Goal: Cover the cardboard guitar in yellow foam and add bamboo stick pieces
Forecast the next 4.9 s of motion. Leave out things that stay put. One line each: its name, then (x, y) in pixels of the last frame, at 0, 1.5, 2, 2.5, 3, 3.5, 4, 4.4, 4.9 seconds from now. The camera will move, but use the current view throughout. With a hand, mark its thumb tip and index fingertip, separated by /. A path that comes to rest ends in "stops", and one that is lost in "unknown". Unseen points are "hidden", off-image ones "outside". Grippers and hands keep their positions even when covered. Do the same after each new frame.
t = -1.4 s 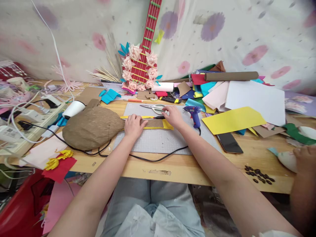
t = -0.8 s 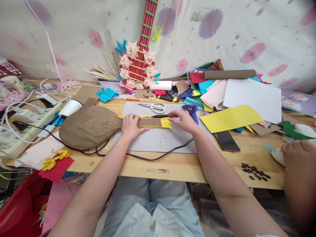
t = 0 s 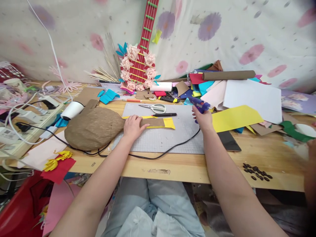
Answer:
blue hot glue gun: hidden (158, 113) (158, 113) (159, 112) (163, 112) (187, 111) (190, 110) (192, 109) (193, 112)
black marker pen: (165, 115) (165, 115) (165, 115) (165, 115) (165, 115) (165, 115) (165, 115) (165, 115) (165, 107)
left hand: (148, 125)/(143, 119) (137, 128)/(136, 117) (138, 128)/(136, 117) (138, 128)/(136, 117) (138, 128)/(136, 117) (149, 127)/(143, 117) (148, 125)/(144, 118) (136, 115)/(136, 118) (135, 121)/(135, 120)

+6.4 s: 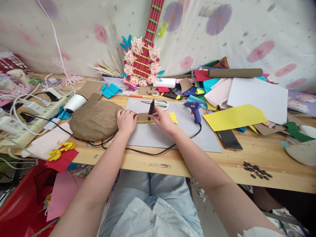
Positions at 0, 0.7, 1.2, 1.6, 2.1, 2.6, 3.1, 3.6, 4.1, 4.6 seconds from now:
brown and yellow cardboard guitar: (107, 119) (107, 119) (107, 119) (110, 118) (119, 89) (120, 102) (120, 102) (120, 102) (129, 92) (130, 94)
black marker pen: (151, 109) (150, 108) (180, 94) (181, 98) (176, 105) (169, 118) (169, 118) (169, 118) (171, 111) (167, 112)
left hand: (137, 116)/(137, 116) (136, 115)/(136, 116) (140, 118)/(136, 114) (152, 123)/(149, 114) (142, 118)/(148, 111) (151, 128)/(157, 117) (155, 129)/(157, 121) (153, 130)/(158, 120) (152, 124)/(159, 118) (150, 127)/(159, 118)
right hand: (151, 116)/(149, 112) (151, 116)/(149, 112) (174, 102)/(173, 98) (181, 105)/(180, 103) (175, 113)/(173, 106) (178, 112)/(174, 109) (173, 116)/(169, 114) (172, 116)/(169, 114) (169, 118)/(167, 112) (162, 124)/(159, 122)

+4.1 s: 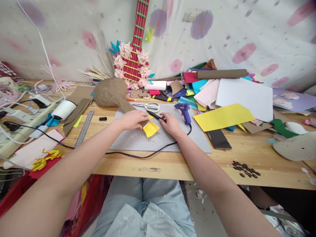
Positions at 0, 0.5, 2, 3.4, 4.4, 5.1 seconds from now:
brown and yellow cardboard guitar: (117, 97) (118, 99) (115, 101) stops
blue hot glue gun: (184, 110) (184, 110) (184, 110) (184, 110) (184, 108) (161, 123)
black marker pen: (155, 115) (146, 118) stops
left hand: (142, 128)/(149, 121) (140, 131)/(149, 121) (144, 134)/(144, 125) (145, 129)/(145, 126) (133, 129)/(142, 117) (131, 126)/(139, 117)
right hand: (160, 121)/(158, 115) (152, 127)/(149, 125) (148, 125)/(149, 125) (147, 125)/(146, 125) (180, 111)/(183, 111) (159, 130)/(158, 126)

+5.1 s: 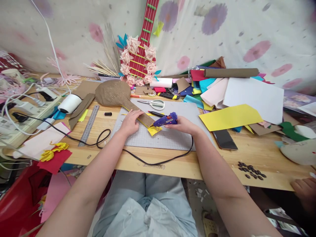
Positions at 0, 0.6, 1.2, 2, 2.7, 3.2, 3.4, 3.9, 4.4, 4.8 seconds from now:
blue hot glue gun: (167, 120) (165, 120) (168, 119) (166, 120) (164, 122) (169, 119) (166, 120) (174, 116) stops
right hand: (165, 127)/(163, 123) (163, 127)/(162, 123) (165, 125)/(164, 122) (165, 126)/(163, 122) (162, 129)/(161, 125) (166, 126)/(165, 123) (164, 126)/(164, 123) (170, 123)/(169, 120) stops

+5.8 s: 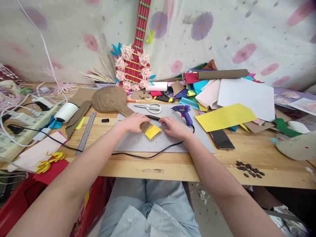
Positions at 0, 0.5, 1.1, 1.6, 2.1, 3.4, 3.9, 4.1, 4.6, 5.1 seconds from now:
left hand: (141, 129)/(151, 122) (144, 130)/(153, 128) (148, 133)/(148, 124) (147, 130)/(147, 127) (147, 130)/(146, 129) (144, 127)/(143, 124) (144, 127)/(145, 126) (148, 128)/(146, 126) (147, 129)/(145, 127) (143, 132)/(144, 127)
right hand: (166, 128)/(159, 123) (156, 126)/(154, 127) (153, 122)/(152, 122) (151, 123)/(151, 123) (151, 127)/(149, 124) (148, 125)/(149, 119) (147, 125)/(148, 118) (148, 125)/(148, 120) (150, 128)/(147, 125) (150, 126)/(148, 124)

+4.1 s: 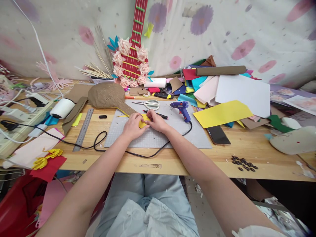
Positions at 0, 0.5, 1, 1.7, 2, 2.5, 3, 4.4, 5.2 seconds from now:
brown and yellow cardboard guitar: (114, 100) (113, 100) (114, 100) (114, 100) (113, 100) (113, 100) (114, 100) (120, 87) (114, 86)
left hand: (146, 125)/(144, 122) (145, 125)/(144, 123) (142, 129)/(142, 124) (145, 129)/(143, 123) (144, 129)/(143, 123) (142, 128)/(142, 123) (138, 125)/(143, 119) (155, 119)/(158, 111) (138, 112)/(137, 110)
right hand: (146, 122)/(146, 117) (148, 124)/(145, 121) (149, 122)/(147, 121) (148, 123)/(149, 120) (149, 122)/(149, 121) (146, 124)/(149, 121) (155, 113)/(153, 115) (153, 123)/(154, 102) (149, 115)/(142, 121)

